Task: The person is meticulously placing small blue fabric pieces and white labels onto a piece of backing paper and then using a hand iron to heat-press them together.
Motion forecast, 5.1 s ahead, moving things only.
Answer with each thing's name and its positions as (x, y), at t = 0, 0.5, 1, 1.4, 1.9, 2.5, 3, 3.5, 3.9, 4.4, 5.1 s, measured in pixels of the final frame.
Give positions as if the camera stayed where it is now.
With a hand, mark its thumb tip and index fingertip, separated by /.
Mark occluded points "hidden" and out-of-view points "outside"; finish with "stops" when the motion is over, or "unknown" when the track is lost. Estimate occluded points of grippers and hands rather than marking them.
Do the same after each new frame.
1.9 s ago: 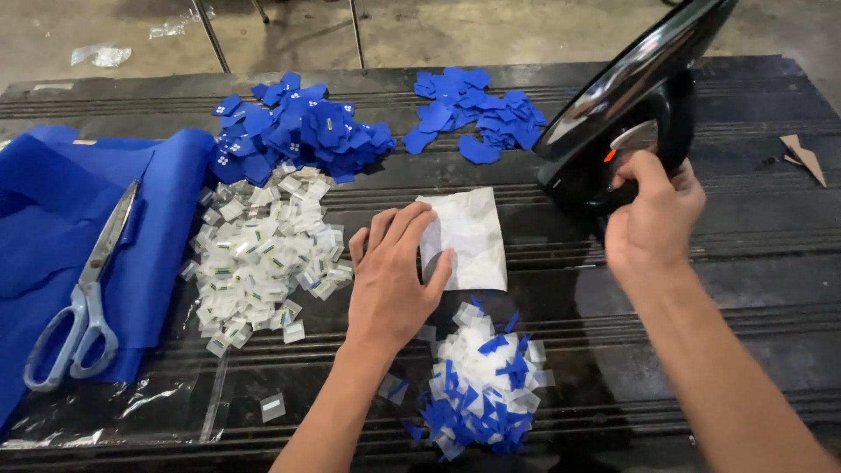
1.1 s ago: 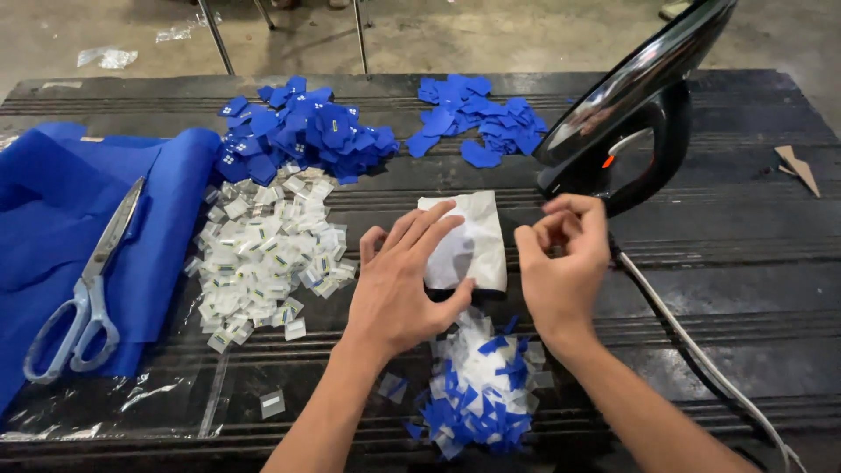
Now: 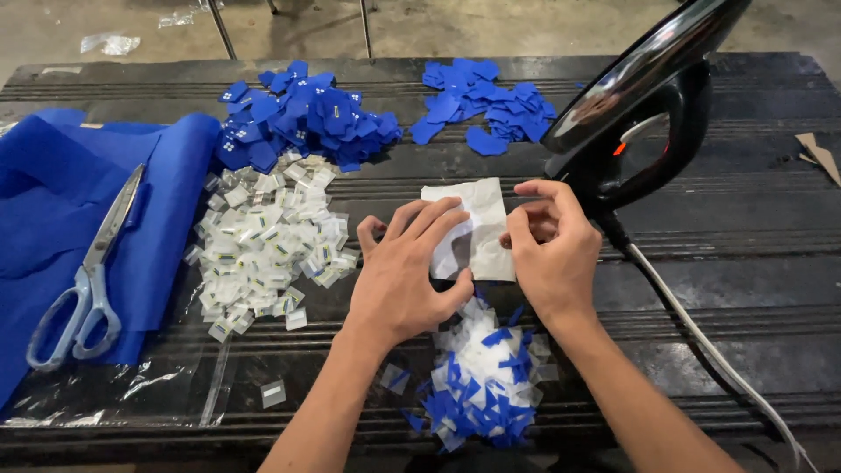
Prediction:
white backing paper: (469, 230) (466, 229) (467, 228) (462, 214) (461, 207) (451, 194) (451, 204) (410, 189) (398, 198) stops
small blue fabric piece: hidden hidden hidden hidden (466, 232) (467, 221) (462, 234) (469, 223) (468, 216) stops
left hand: (467, 274)/(468, 220) (474, 276)/(465, 222) (476, 281)/(463, 218) (466, 250)/(462, 233) (441, 223)/(448, 215) (421, 210)/(432, 203) (420, 217)/(418, 202) (405, 215)/(371, 197) (373, 228)/(380, 189) (462, 232)/(457, 205) (460, 235)/(455, 204)
right hand: (521, 215)/(515, 189) (510, 214)/(504, 202) (531, 211)/(516, 191) (552, 208)/(540, 200) (509, 224)/(496, 227) (479, 236)/(466, 233) (484, 231)/(470, 230) (490, 226)/(473, 229) (494, 220)/(475, 219) (470, 224)/(475, 205) (470, 219)/(473, 204)

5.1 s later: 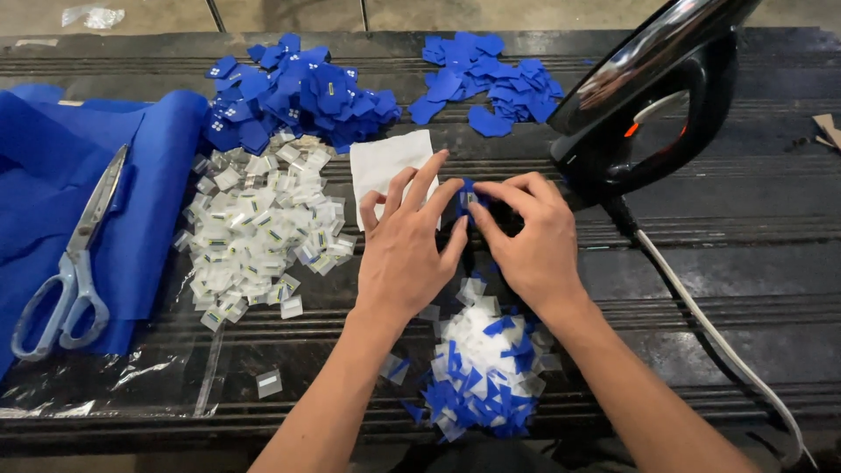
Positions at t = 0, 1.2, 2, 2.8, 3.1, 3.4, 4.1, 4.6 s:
clear label film: (468, 200) (469, 201) (477, 202) (479, 212) (479, 214) (487, 217) (479, 255) (473, 280)
left hand: (462, 222)/(458, 188) (463, 223)/(460, 189) (462, 225)/(461, 191) (463, 225)/(460, 190) (462, 227)/(458, 191) (462, 225)/(458, 189) (463, 226)/(459, 189) (444, 215)/(455, 190)
right hand: (473, 204)/(476, 188) (479, 202)/(477, 188) (491, 201)/(487, 199) (491, 222)/(495, 227) (481, 222)/(488, 227) (493, 212)/(495, 217) (483, 221)/(490, 222) (474, 270)/(479, 265)

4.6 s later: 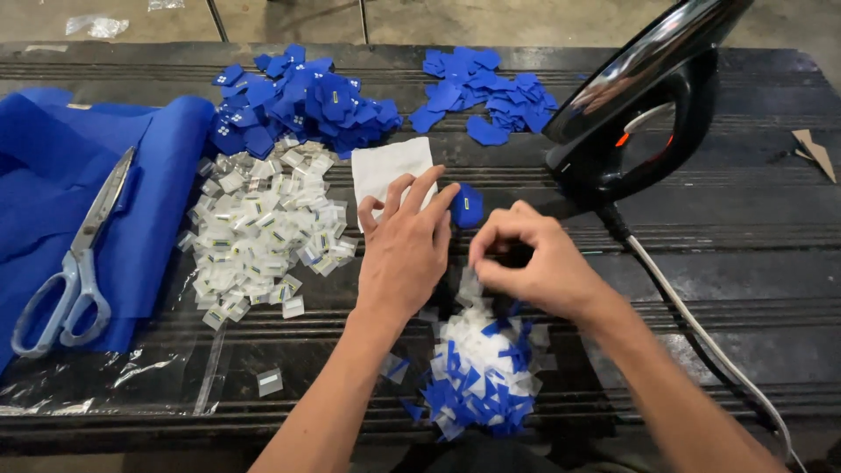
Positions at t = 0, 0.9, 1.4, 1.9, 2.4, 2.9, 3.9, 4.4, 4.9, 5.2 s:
small blue fabric piece: (467, 206) (465, 205) (467, 205) (466, 206) (464, 206) (465, 206) (464, 204) (464, 201) (343, 129) (330, 89)
left hand: (443, 218)/(453, 194) (428, 220)/(454, 193) (425, 217)/(456, 191) (449, 214)/(457, 191) (452, 219)/(454, 194) (454, 221)/(455, 194) (453, 233)/(458, 184) (456, 225)/(458, 173) (351, 133)/(347, 125) (328, 97)/(327, 88)
right hand: (472, 271)/(477, 265) (470, 281)/(460, 280) (437, 311)/(440, 316) (465, 248)/(465, 243) (473, 220)/(469, 203) (475, 227)/(466, 216) (465, 223)/(473, 212) (470, 227)/(473, 214) (477, 216)/(473, 205) (479, 216)/(474, 206)

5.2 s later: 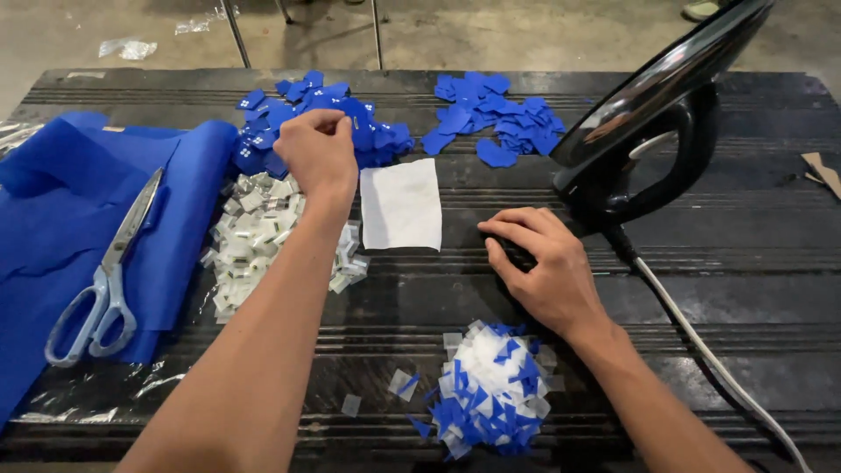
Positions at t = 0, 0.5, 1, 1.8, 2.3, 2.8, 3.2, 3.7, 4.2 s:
small blue fabric piece: (495, 154) (495, 154) (489, 150) (473, 231) stops
left hand: (346, 121)/(345, 113) (359, 130)/(342, 123) (468, 221)/(469, 217) (443, 232)/(454, 219) (443, 233)/(449, 213) (444, 234)/(450, 216) (357, 230)/(364, 198) (331, 232)/(330, 209) (418, 207)/(417, 176)
right hand: (488, 238)/(484, 227) (486, 238)/(481, 227) (483, 202)/(484, 165) (488, 247)/(476, 238) (471, 244)/(474, 227) (475, 244)/(478, 232) (480, 239)/(480, 229) stops

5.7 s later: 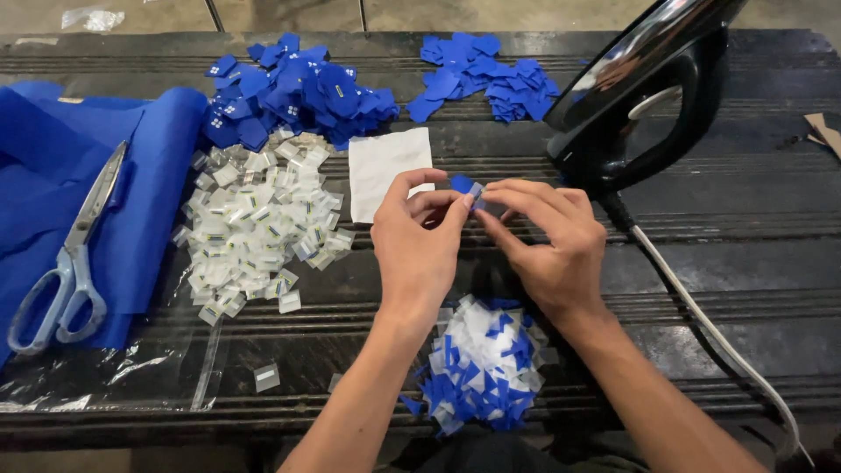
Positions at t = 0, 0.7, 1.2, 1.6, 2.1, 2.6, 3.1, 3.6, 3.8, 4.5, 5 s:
clear label with stripe: (474, 196) (477, 207) (474, 213) (475, 204) (477, 190) (460, 188) stops
left hand: (468, 201)/(447, 177) (465, 210)/(437, 164) (456, 209)/(435, 132) (458, 191)/(436, 154) (448, 199)/(451, 179) (451, 213)/(449, 187) stops
right hand: (474, 209)/(483, 193) (461, 218)/(471, 193) (463, 223)/(466, 203) (465, 217)/(474, 201) (478, 204)/(478, 191) (464, 200)/(460, 188) (464, 202)/(464, 182) stops

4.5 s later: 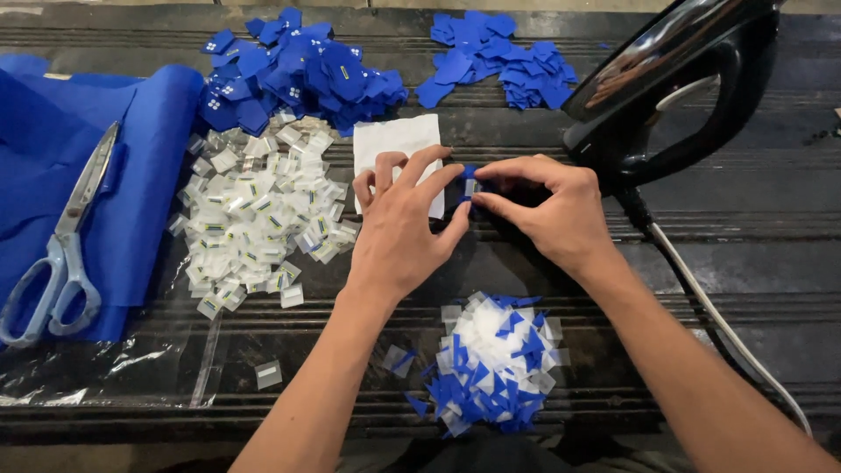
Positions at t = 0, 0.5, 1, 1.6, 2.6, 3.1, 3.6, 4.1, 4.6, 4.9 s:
left hand: (466, 208)/(462, 174) (465, 209)/(461, 174) (464, 208)/(462, 174) (463, 209)/(461, 174) (463, 209)/(461, 174) (423, 231)/(428, 168) (424, 204)/(427, 171) (455, 208)/(429, 168) stops

